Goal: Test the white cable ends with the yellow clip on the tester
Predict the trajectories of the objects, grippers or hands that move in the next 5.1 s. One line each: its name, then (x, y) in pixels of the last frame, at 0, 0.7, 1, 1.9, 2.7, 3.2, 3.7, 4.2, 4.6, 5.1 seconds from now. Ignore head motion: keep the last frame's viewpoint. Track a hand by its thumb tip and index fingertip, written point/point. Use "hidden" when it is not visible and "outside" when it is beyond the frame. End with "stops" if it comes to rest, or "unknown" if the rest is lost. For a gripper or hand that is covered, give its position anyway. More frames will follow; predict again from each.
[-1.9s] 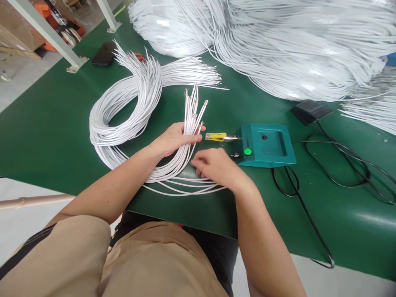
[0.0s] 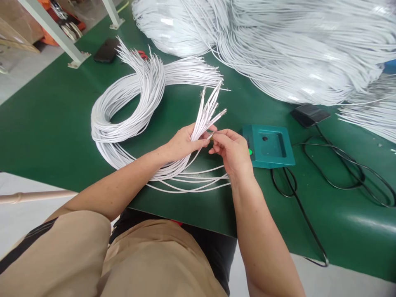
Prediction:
single white cable: hidden hidden hidden hidden hidden (218, 130) (202, 148) (207, 149) (208, 151) (205, 148)
left hand: (210, 142)/(214, 130) (208, 141)/(211, 131) (206, 141)/(207, 130) (207, 144)/(207, 133) (205, 136)/(205, 130) (214, 139)/(209, 138) (216, 140)/(204, 134) (216, 140)/(206, 134) (216, 146)/(209, 140) (215, 139)/(212, 125)
right hand: (213, 136)/(216, 139) (214, 134)/(210, 142) (227, 136)/(222, 134) (245, 130)/(250, 119) (188, 163)/(191, 170) (224, 122)/(224, 131) (210, 129)/(214, 129) (218, 128)/(214, 129) (223, 122)/(217, 136) (220, 124)/(216, 126)

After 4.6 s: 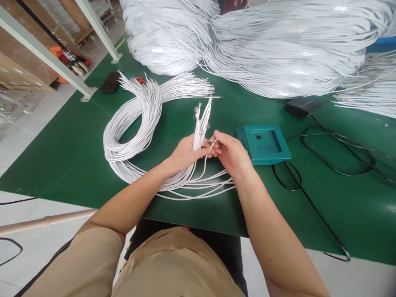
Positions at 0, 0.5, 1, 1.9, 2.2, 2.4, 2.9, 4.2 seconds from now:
left hand: (213, 150)/(207, 146) (211, 145)/(207, 132) (211, 147)/(212, 134) (206, 148)/(204, 135) (205, 150)/(204, 138) (206, 151)/(204, 140) (203, 147)/(200, 134) (206, 145)/(197, 141)
right hand: (213, 130)/(212, 141) (212, 131)/(210, 133) (213, 140)/(212, 142) (225, 142)/(221, 142) (226, 139)/(221, 140) (226, 139)/(221, 139) (230, 134)/(228, 128) (204, 133)/(199, 139)

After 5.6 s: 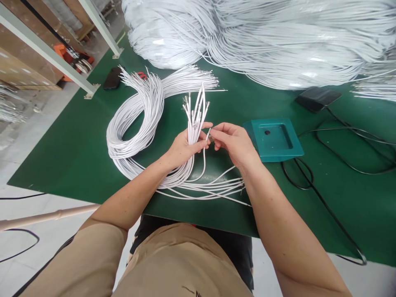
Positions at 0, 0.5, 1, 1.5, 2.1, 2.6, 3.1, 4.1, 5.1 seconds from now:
left hand: (210, 142)/(211, 126) (210, 143)/(210, 129) (210, 146)/(209, 133) (210, 147)/(208, 135) (208, 143)/(206, 136) (210, 145)/(209, 128) (212, 146)/(211, 127) (210, 146)/(207, 133) (208, 145)/(205, 131)
right hand: (209, 132)/(212, 134) (212, 132)/(211, 139) (228, 137)/(226, 136) (229, 133)/(225, 138) (209, 139)/(207, 143) (207, 138)/(209, 141) (212, 133)/(211, 137) (231, 136)/(226, 138) (241, 126)/(243, 117)

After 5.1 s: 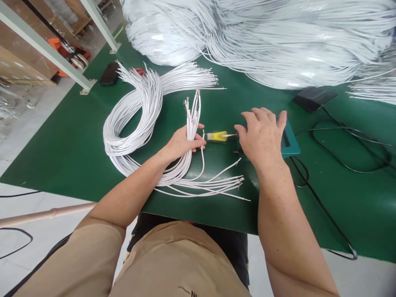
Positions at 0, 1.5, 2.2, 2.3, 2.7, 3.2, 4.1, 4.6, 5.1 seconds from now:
single white cable: (203, 155) (217, 126) hidden hidden hidden hidden hidden hidden hidden
left hand: (206, 143)/(203, 129) (211, 146)/(203, 142) (219, 136)/(205, 134) (219, 137)/(206, 136) (215, 139)/(207, 138) (217, 139)/(204, 136) (214, 137)/(206, 135) (212, 138)/(202, 136) (216, 139)/(214, 127)
right hand: (239, 124)/(241, 116) (253, 136)/(250, 116) (213, 127)/(211, 128) (218, 125)/(215, 124) (213, 130)/(216, 133) (217, 130)/(213, 127) (224, 125)/(217, 126) (220, 121)/(213, 137) (221, 132)/(217, 135)

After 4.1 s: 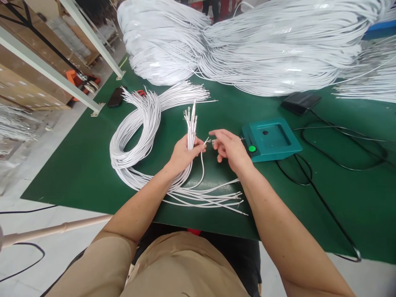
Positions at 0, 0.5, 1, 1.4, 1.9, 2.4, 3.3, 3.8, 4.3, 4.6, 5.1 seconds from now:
single white cable: hidden hidden hidden hidden hidden hidden (211, 145) (205, 159) stops
left hand: (205, 145)/(199, 144) (204, 147)/(195, 145) (207, 147)/(207, 136) (211, 146)/(208, 135) (212, 149)/(211, 140) (209, 149)/(207, 139) (212, 151)/(207, 145) (211, 149)/(199, 142) (213, 151)/(202, 145) (210, 147)/(201, 142) (211, 147)/(209, 137)
right hand: (213, 134)/(208, 135) (208, 131)/(205, 145) (212, 141)/(210, 143) (229, 141)/(224, 142) (233, 140)/(225, 141) (249, 125)/(252, 117) (214, 132)/(216, 134) (208, 139)/(207, 143) (208, 134)/(208, 144) (209, 135)/(207, 140) (213, 138)/(211, 144)

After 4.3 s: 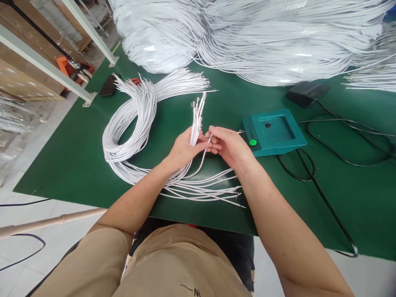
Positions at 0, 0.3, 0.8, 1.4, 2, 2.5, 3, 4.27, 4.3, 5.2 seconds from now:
single white cable: (204, 155) (201, 154) (202, 154) (204, 154) (205, 155) (198, 162) hidden hidden hidden hidden
left hand: (211, 144)/(201, 138) (209, 140)/(200, 135) (210, 140)/(208, 129) (211, 142)/(208, 132) (211, 144)/(210, 134) (205, 138)/(203, 127) (206, 139)/(204, 132) (208, 139)/(199, 137) (208, 138)/(199, 136) (208, 140)/(208, 125)
right hand: (207, 126)/(207, 137) (208, 126)/(206, 133) (213, 131)/(210, 137) (232, 132)/(225, 134) (245, 121)/(247, 109) (195, 150)/(196, 152) (209, 134)/(209, 137) (208, 124)/(206, 133) (208, 124)/(205, 132) (211, 128)/(208, 129)

